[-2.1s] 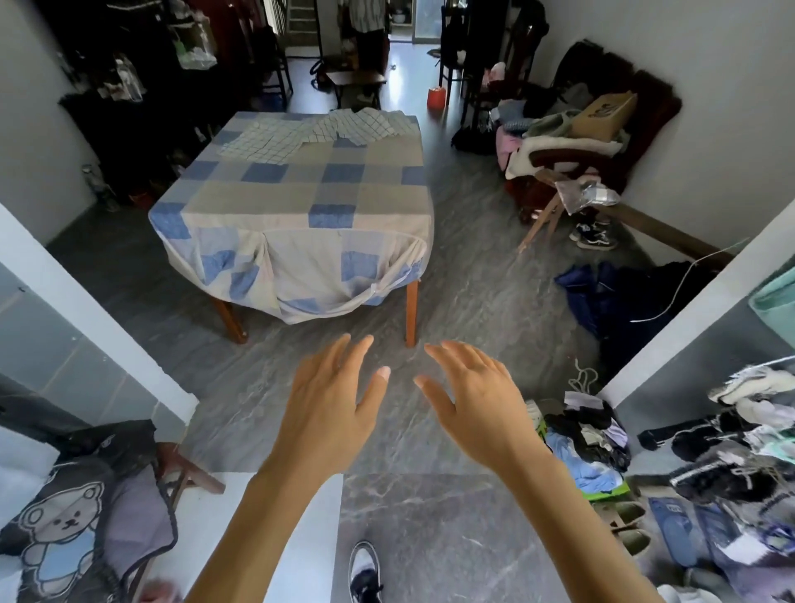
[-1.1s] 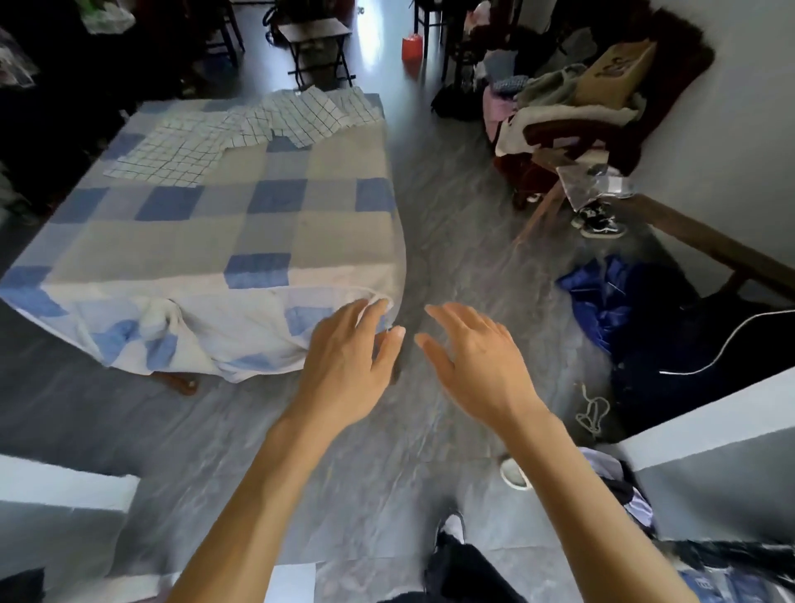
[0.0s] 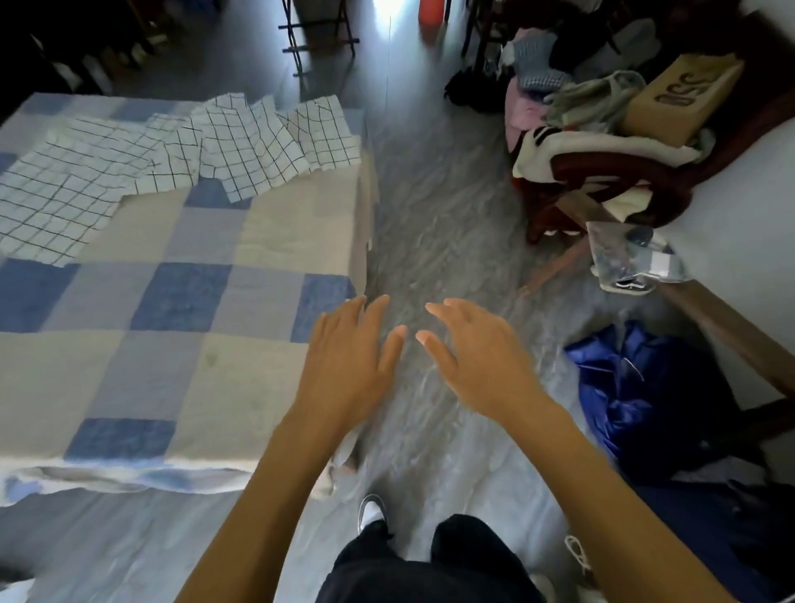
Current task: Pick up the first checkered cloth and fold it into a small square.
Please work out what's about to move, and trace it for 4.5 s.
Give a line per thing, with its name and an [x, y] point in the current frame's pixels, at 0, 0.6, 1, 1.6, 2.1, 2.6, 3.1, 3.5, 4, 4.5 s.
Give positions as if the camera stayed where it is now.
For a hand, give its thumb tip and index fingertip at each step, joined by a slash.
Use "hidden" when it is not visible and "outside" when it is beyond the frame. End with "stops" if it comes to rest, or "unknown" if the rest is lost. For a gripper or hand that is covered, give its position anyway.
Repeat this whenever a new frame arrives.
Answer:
white checkered cloth: [276, 144] [276, 144] [276, 144] [276, 144] [276, 144] [276, 144] [278, 143] [266, 127] [215, 95] [155, 72]
left hand: [398, 325]/[382, 298] [448, 145]/[426, 150] [376, 118]/[352, 129] [301, 97]/[285, 111] [313, 107]/[302, 116] [361, 144]/[350, 152] [345, 153]/[343, 151] [287, 97]/[286, 96] outside outside
right hand: [422, 331]/[432, 307] [457, 158]/[452, 150] [396, 107]/[389, 118] [324, 93]/[326, 105] [326, 99]/[323, 111] [344, 119]/[335, 126] [345, 128]/[333, 134] [310, 101]/[306, 107] outside outside

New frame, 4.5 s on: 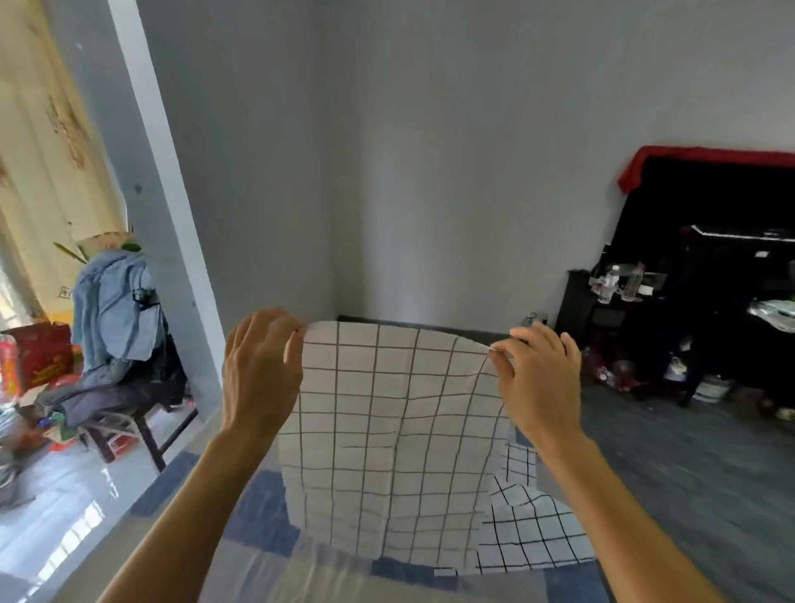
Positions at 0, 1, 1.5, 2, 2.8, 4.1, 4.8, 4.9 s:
white checkered cloth: [391, 441] [349, 394] [367, 408] [345, 420] [349, 471] [351, 504] [348, 524] [348, 524]
left hand: [302, 330]/[297, 329] [209, 271]/[207, 270] [213, 311]/[213, 311] [249, 314]/[249, 313] [285, 409]/[284, 413] [287, 498]/[279, 496] [339, 490]/[332, 470] [338, 492]/[330, 471]
right hand: [496, 355]/[498, 352] [473, 271]/[479, 270] [483, 297]/[490, 297] [426, 309]/[436, 311] [407, 399]/[414, 402] [412, 503]/[407, 490] [344, 492]/[351, 466] [344, 493]/[354, 468]

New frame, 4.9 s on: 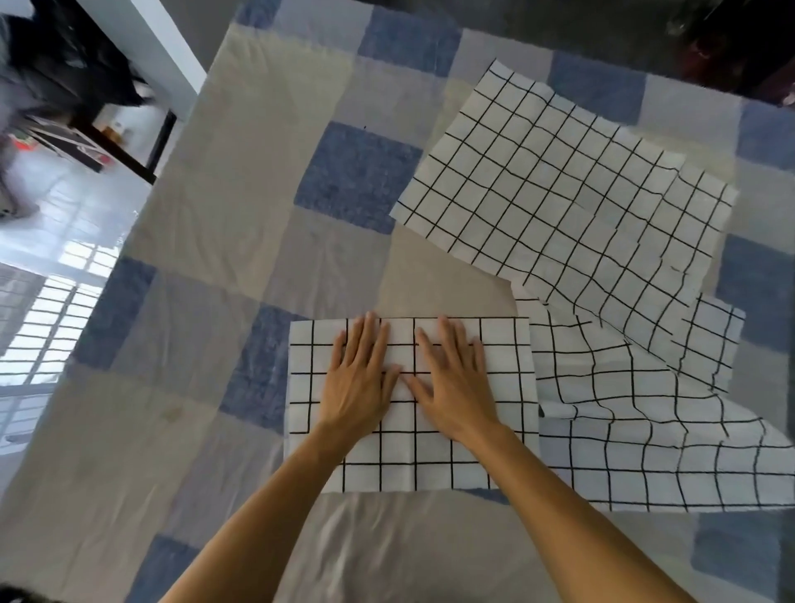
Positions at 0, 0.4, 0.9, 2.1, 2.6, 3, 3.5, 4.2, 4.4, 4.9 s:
white checkered cloth: [411, 405] [411, 405] [411, 405] [411, 405] [411, 405] [411, 407] [418, 408] [444, 459] [465, 480] [456, 522]
left hand: [395, 362]/[379, 321] [389, 353]/[380, 313] [370, 354]/[351, 316] [346, 359]/[323, 315] [368, 351]/[354, 315] [387, 333]/[384, 326] [412, 334]/[408, 339] [432, 380]/[414, 351] [458, 404]/[440, 377] [459, 431]/[450, 407]
right hand: [406, 371]/[421, 323] [395, 352]/[406, 311] [391, 364]/[409, 312] [415, 355]/[427, 315] [431, 345]/[438, 311] [424, 329]/[427, 328] [439, 329]/[431, 331] [473, 364]/[457, 361] [471, 397]/[461, 386] [476, 414]/[465, 386]

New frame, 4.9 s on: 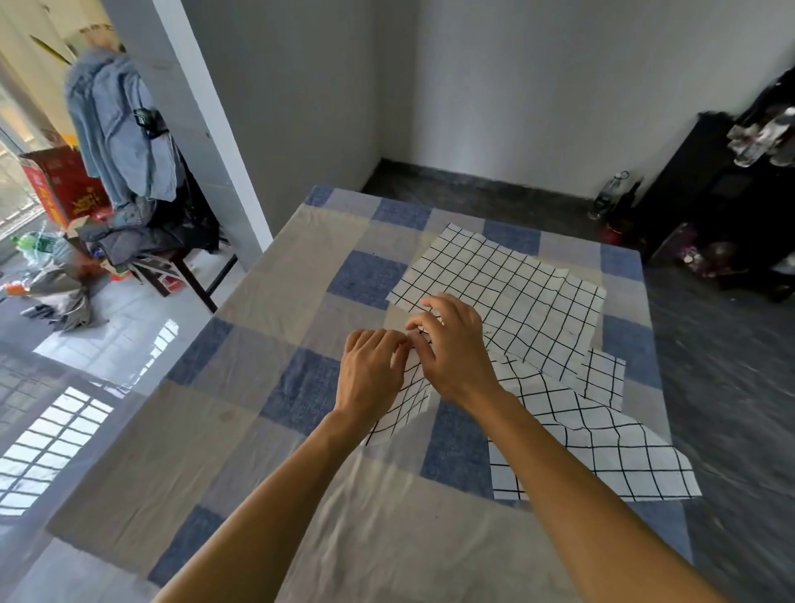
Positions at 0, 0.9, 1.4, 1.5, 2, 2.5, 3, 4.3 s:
white checkered cloth: [407, 388] [396, 372] [393, 373] [393, 373] [409, 342] [414, 366] [421, 335] [397, 359]
left hand: [410, 349]/[406, 339] [390, 350]/[392, 346] [360, 365]/[364, 368] [355, 368]/[358, 371] [403, 338]/[398, 323] [401, 347]/[398, 346] [353, 389]/[357, 393] [365, 393]/[360, 380]
right hand: [414, 327]/[412, 325] [394, 334]/[404, 336] [416, 319]/[425, 324] [419, 316]/[427, 322] [409, 319]/[416, 322] [415, 326]/[424, 328] [435, 289]/[443, 290] [406, 327]/[414, 326]

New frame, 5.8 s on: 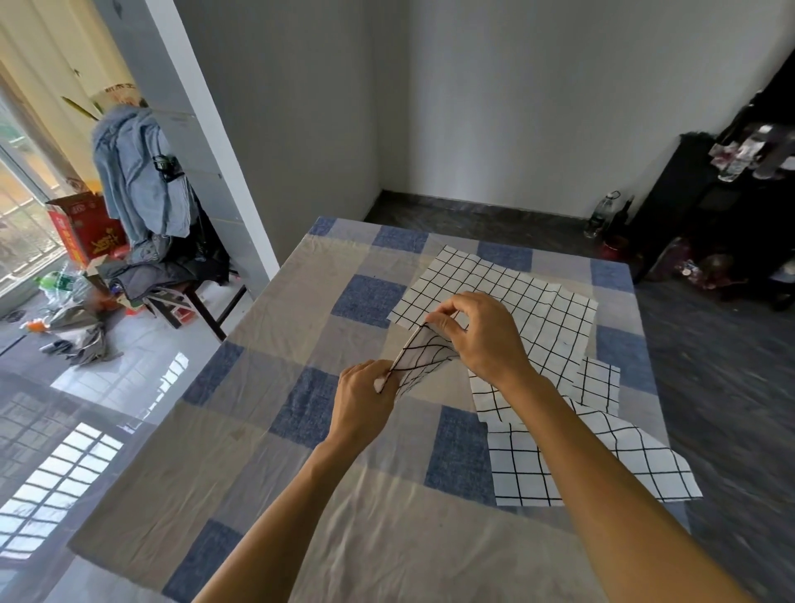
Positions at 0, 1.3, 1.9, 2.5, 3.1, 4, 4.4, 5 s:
white checkered cloth: [420, 357] [417, 437] [424, 433] [406, 393] [414, 372] [433, 382] [454, 414] [439, 415]
left hand: [400, 369]/[400, 364] [406, 385]/[417, 385] [398, 376]/[398, 357] [364, 351]/[369, 345] [368, 350]/[366, 339] [383, 399]/[383, 391] [429, 373]/[430, 332] [429, 372]/[423, 360]
right hand: [425, 315]/[434, 316] [405, 384]/[408, 377] [417, 383]/[424, 385] [447, 375]/[454, 383] [467, 354]/[466, 370] [468, 331]/[466, 339] [436, 353]/[437, 352] [430, 359]/[430, 358]

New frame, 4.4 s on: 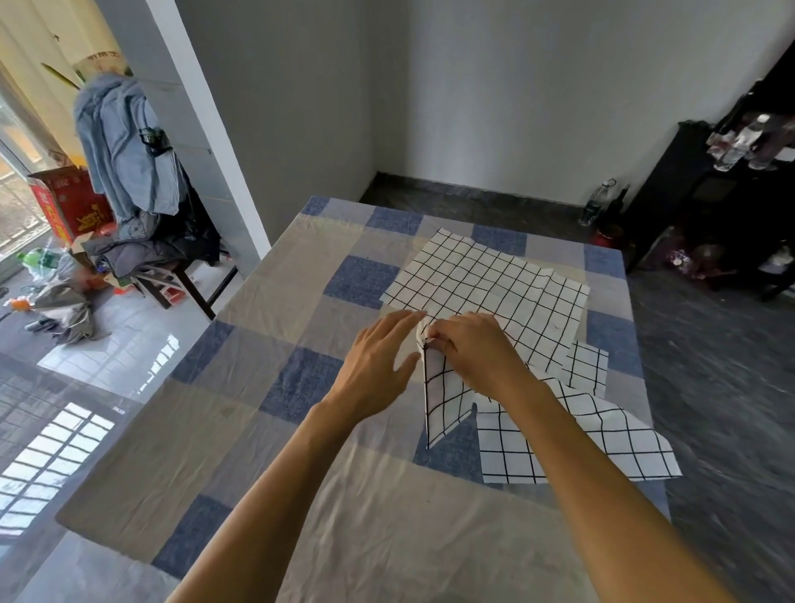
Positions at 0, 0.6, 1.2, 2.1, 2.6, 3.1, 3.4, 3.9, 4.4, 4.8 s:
white checkered cloth: [445, 392] [429, 393] [416, 403] [424, 406] [426, 361] [410, 378] [420, 346] [413, 358] [417, 367] [436, 369]
left hand: [420, 351]/[422, 310] [420, 350]/[415, 338] [414, 339]/[406, 349] [406, 355]/[397, 363] [414, 343]/[409, 338] [416, 341]/[413, 333] [391, 344]/[389, 345] [395, 343]/[395, 344] [408, 350]/[406, 347] [386, 328]/[388, 329]
right hand: [428, 331]/[429, 330] [422, 337]/[422, 336] [420, 344]/[421, 343] [413, 354]/[411, 358] [421, 323]/[415, 330] [418, 323]/[415, 322] [447, 305]/[446, 309] [422, 329]/[423, 337] [423, 342]/[423, 335] [441, 342]/[442, 343]

